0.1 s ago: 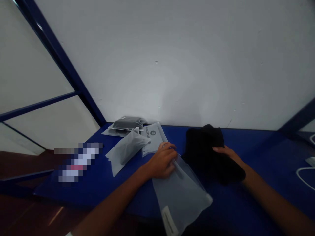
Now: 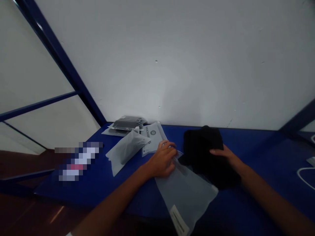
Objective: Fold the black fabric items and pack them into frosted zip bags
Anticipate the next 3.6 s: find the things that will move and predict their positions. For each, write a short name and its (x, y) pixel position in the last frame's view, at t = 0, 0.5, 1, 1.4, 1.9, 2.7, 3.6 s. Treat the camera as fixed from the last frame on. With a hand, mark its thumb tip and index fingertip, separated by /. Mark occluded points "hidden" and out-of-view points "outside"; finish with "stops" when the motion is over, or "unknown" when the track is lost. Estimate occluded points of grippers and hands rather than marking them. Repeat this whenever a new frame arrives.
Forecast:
black fabric item: (207, 157) (206, 181) (195, 181) (192, 184) (194, 197) (191, 181) (189, 172)
frosted zip bag with white label: (186, 194) (173, 196) (163, 190) (160, 186) (156, 191) (177, 145) (183, 141)
left hand: (171, 163)/(178, 160) (177, 167)/(182, 163) (180, 163)/(185, 161) (178, 169)/(177, 173) (186, 175)/(184, 177) (178, 152)/(179, 148) (184, 160)/(185, 163)
right hand: (208, 151)/(206, 144) (206, 173)/(195, 157) (196, 171)/(190, 155) (193, 183)/(184, 169) (191, 194)/(178, 169) (188, 174)/(183, 162) (190, 158)/(191, 156)

